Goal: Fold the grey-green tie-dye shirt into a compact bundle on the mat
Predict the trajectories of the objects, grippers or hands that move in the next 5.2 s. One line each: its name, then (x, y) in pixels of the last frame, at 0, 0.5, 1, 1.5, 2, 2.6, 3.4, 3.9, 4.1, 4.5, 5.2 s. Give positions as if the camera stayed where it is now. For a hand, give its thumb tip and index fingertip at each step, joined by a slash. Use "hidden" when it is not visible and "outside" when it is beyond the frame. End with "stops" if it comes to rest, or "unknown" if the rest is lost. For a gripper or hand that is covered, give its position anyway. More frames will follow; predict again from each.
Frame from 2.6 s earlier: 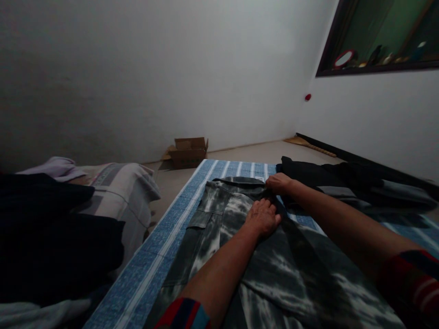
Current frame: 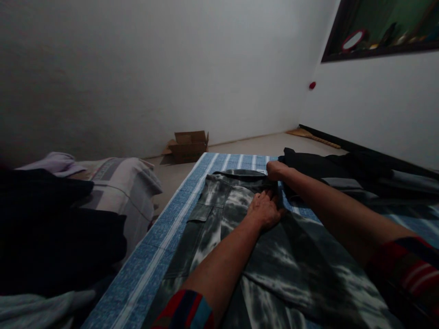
left hand: (286, 210)/(280, 199) (291, 213)/(277, 193) (293, 216)/(278, 194) (292, 214)/(275, 190) (292, 214)/(276, 191) (291, 213)/(278, 191) (289, 211)/(276, 194) (285, 208)/(278, 191) (284, 207)/(281, 189) (276, 206)/(273, 195) (279, 206)/(271, 194)

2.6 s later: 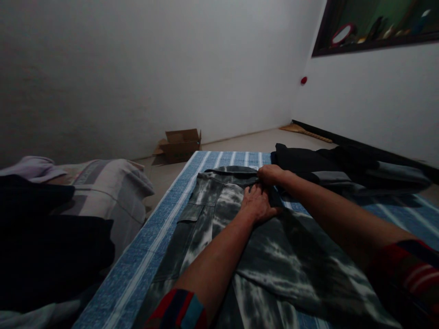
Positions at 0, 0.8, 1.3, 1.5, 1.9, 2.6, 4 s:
grey-green tie-dye shirt: (253, 250) (253, 250) (255, 250) (254, 249) (254, 248) (255, 251) (256, 266)
left hand: (283, 209)/(270, 187) (281, 207)/(269, 190) (278, 204)/(271, 187) (276, 203)/(272, 186) (268, 203)/(265, 191) (271, 203)/(263, 191) (254, 211)/(237, 196)

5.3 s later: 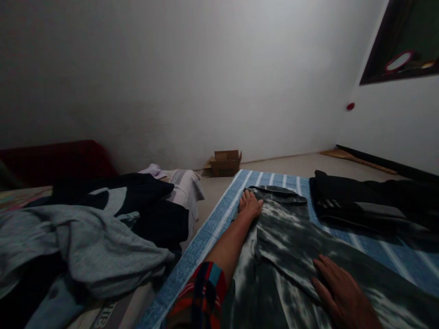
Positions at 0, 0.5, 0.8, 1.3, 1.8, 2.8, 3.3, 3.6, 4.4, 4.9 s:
grey-green tie-dye shirt: (288, 260) (288, 254) (288, 254) (286, 253) (285, 253) (283, 251) (283, 251) (283, 250) (285, 253) (286, 253)
left hand: (262, 200)/(253, 193) (269, 198)/(253, 192) (269, 199)/(253, 192) (267, 197)/(254, 192) (267, 197)/(254, 190) (266, 197)/(252, 192) (266, 197)/(252, 192) (265, 194)/(254, 193) (250, 193)/(252, 190) (251, 192)/(254, 191)

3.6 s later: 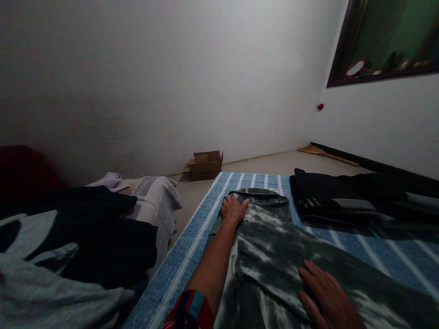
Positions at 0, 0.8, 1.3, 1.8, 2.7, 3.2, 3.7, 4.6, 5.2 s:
left hand: (247, 200)/(236, 200) (232, 200)/(233, 196) (232, 199)/(235, 197) (233, 200)/(238, 196) (234, 195)/(235, 192) stops
right hand: (302, 297)/(299, 272) (305, 299)/(302, 273) (280, 211)/(277, 205) (277, 194)/(277, 195) (276, 188)/(275, 189) (277, 187)/(276, 190) (278, 187)/(277, 190) (260, 189)/(263, 183) (254, 190)/(256, 190)

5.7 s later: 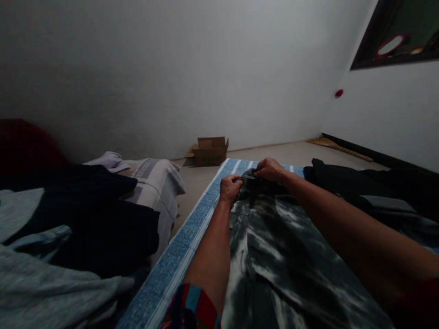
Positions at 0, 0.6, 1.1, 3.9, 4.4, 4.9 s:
left hand: (241, 182)/(244, 178) (245, 182)/(244, 177) (244, 181)/(246, 181) (249, 178)/(251, 179) stops
right hand: (257, 175)/(258, 178) (257, 174)/(258, 177) (257, 177)/(256, 176) (253, 188)/(256, 189) unknown

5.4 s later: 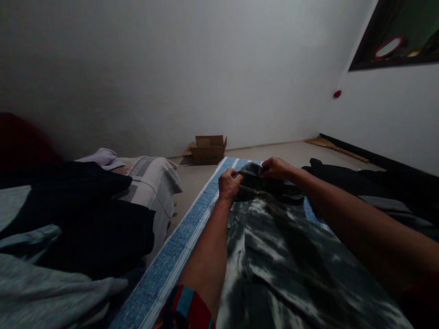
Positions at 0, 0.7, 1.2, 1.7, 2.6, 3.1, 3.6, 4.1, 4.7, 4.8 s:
left hand: (241, 175)/(240, 175) (241, 172)/(238, 170) (244, 180)/(240, 177) (237, 176)/(234, 174) (242, 180)/(240, 181) (238, 181)/(234, 184) (237, 181)/(233, 180) (238, 183)/(235, 184) (240, 177)/(235, 181) (239, 183)/(234, 182)
right hand: (263, 178)/(263, 177) (260, 175)/(265, 175) (262, 174)/(265, 176) (261, 175)/(262, 174) (276, 181)/(286, 172) (289, 183)/(288, 178) (287, 186)/(286, 181) (286, 219)/(290, 217) (288, 218)/(291, 218) (290, 219)/(292, 218)

